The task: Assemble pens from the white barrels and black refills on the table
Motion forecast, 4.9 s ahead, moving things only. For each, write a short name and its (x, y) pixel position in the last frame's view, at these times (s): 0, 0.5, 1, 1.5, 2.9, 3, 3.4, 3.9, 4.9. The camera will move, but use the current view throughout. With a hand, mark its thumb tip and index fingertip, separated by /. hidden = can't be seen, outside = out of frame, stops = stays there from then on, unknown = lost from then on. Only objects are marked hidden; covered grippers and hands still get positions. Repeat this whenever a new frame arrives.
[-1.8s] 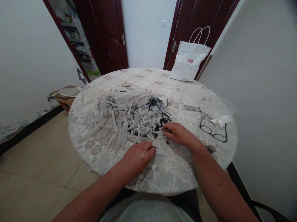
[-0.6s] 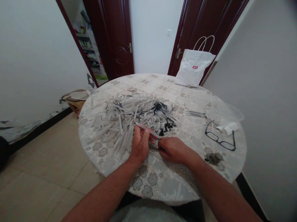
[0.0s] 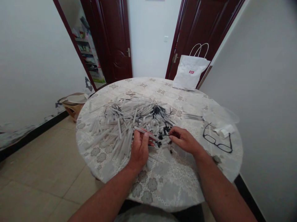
white pen barrel: (146, 134) (149, 134) (150, 136) (144, 131) (145, 131) (146, 131) (153, 135) (151, 133) (151, 134)
black pen refill: hidden hidden hidden (170, 132) (172, 138) (171, 140) hidden hidden hidden
small pen tip: hidden hidden hidden hidden hidden hidden hidden (172, 125) (169, 132)
left hand: (147, 133)/(147, 134) (149, 134)/(151, 134) (151, 135)/(152, 134) (144, 130)/(143, 131) (145, 130)/(144, 132) (146, 130)/(145, 132) (154, 135)/(151, 135) (149, 132)/(148, 132) (153, 134)/(149, 133)
right hand: (171, 138)/(171, 138) (162, 146)/(163, 144) (159, 150)/(154, 141) (166, 136)/(167, 134) (163, 140)/(161, 137) (162, 141)/(159, 137) (168, 133)/(159, 134) (177, 124)/(173, 127) (170, 134)/(169, 133)

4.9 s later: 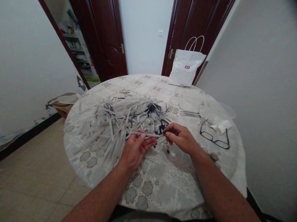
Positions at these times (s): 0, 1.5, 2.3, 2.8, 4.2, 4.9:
white pen barrel: (145, 134) (142, 134) (143, 135) (143, 135) (152, 138) (170, 126)
small pen tip: (164, 132) (159, 135) (160, 137) (159, 137) hidden hidden
left hand: (146, 134)/(143, 134) (146, 133)/(143, 134) (145, 135)/(144, 136) (146, 135)/(145, 136) (155, 141)/(155, 141) (160, 144)/(162, 143)
right hand: (166, 134)/(164, 132) (159, 138)/(158, 135) (161, 139)/(161, 139) (161, 138)/(162, 144) (159, 145)/(158, 144) (171, 128)/(170, 127)

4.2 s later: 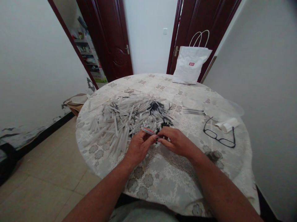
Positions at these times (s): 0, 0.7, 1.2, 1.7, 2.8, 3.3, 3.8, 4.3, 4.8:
white pen barrel: (152, 134) (173, 122) (172, 120) (162, 122) (163, 122) (157, 124) (157, 124) (157, 123) (155, 125)
translucent pen cap: hidden hidden hidden (144, 121) (150, 121) (142, 119) (147, 120) stops
left hand: (155, 136)/(155, 137) (162, 140)/(164, 140) (162, 137)/(164, 137) (146, 119)/(145, 115) (152, 122)/(151, 120) (143, 117)/(141, 118) (148, 118)/(148, 119) stops
right hand: (160, 141)/(158, 140) (172, 124)/(171, 124) (171, 124)/(170, 124) (168, 128)/(164, 126) (169, 127)/(165, 125) (167, 129)/(163, 128) (165, 129)/(163, 127) (165, 129)/(162, 129) (162, 128)/(161, 133)

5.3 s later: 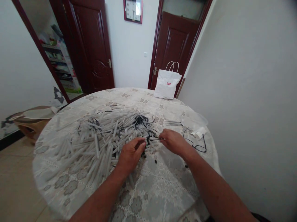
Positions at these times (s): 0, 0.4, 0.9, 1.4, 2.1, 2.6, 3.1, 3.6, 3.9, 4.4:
white pen barrel: (157, 139) (170, 125) (171, 125) (175, 126) stops
black-framed eyeglasses: (195, 144) (195, 144) (195, 144) (198, 135) (203, 137) (203, 140) stops
white pen barrel: (131, 180) (131, 180) (131, 180) (131, 180) (131, 180) (131, 180) (131, 180) (131, 180) (128, 176) (137, 165)
left hand: (145, 144)/(147, 141) (147, 147)/(150, 146) (146, 146)/(148, 145) (146, 146)/(148, 145) (145, 146)/(147, 145) (143, 144)/(145, 143) (142, 143)/(143, 142) (130, 136)/(132, 133) (129, 135)/(129, 132) (131, 137)/(132, 133)
right hand: (161, 140)/(160, 140) (177, 126)/(175, 127) (178, 130)/(177, 130) (190, 142)/(188, 144) (191, 141)/(188, 142) (160, 147)/(157, 146) (157, 147)/(156, 145) (145, 163)/(137, 159) (134, 179)/(131, 176) (142, 164)/(138, 163)

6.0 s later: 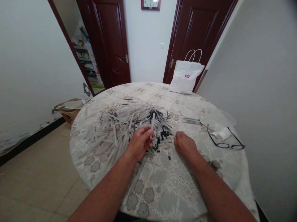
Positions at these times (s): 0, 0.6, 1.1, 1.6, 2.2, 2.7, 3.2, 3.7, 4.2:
white pen barrel: (153, 125) (145, 129) (141, 127) (147, 119) (150, 119) (147, 126) (146, 130) (143, 127) (144, 127)
black pen refill: (172, 134) (174, 130) (175, 132) (171, 173) (164, 154) (165, 165) (169, 161) (172, 131) (171, 129)
left hand: (153, 130)/(152, 128) (151, 132)/(149, 126) (145, 125)/(145, 124) (143, 124)/(144, 123) (146, 125)/(147, 125) (145, 125)/(147, 126) (146, 126)/(147, 127) (142, 125)/(143, 126) (141, 124)/(142, 126)
right hand: (176, 138)/(178, 139) (183, 130)/(181, 129) (184, 128)/(183, 131) (169, 158)/(172, 161) (171, 143)/(172, 147) (170, 152)/(171, 155) (173, 148)/(175, 151) (181, 129)/(181, 131) (182, 127)/(182, 130)

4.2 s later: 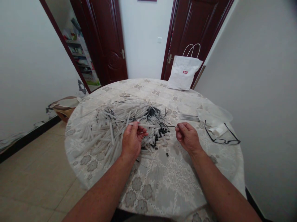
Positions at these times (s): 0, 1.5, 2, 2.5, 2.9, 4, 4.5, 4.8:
white pen barrel: (141, 125) (151, 134) (150, 130) (148, 130) (149, 131) (152, 133) stops
small pen tip: hidden hidden (166, 155) (163, 136) stops
left hand: (138, 122)/(139, 124) (155, 133)/(157, 135) (151, 129)/(152, 130) (155, 131)/(155, 131) (158, 133)/(158, 132) (160, 135)/(161, 134) stops
right hand: (179, 124)/(180, 127) (165, 152)/(167, 150) (168, 158)/(168, 156) (165, 139)/(165, 138) (165, 139)/(165, 138) (167, 136)/(166, 142) (167, 137)/(166, 141) (167, 138)/(166, 145)

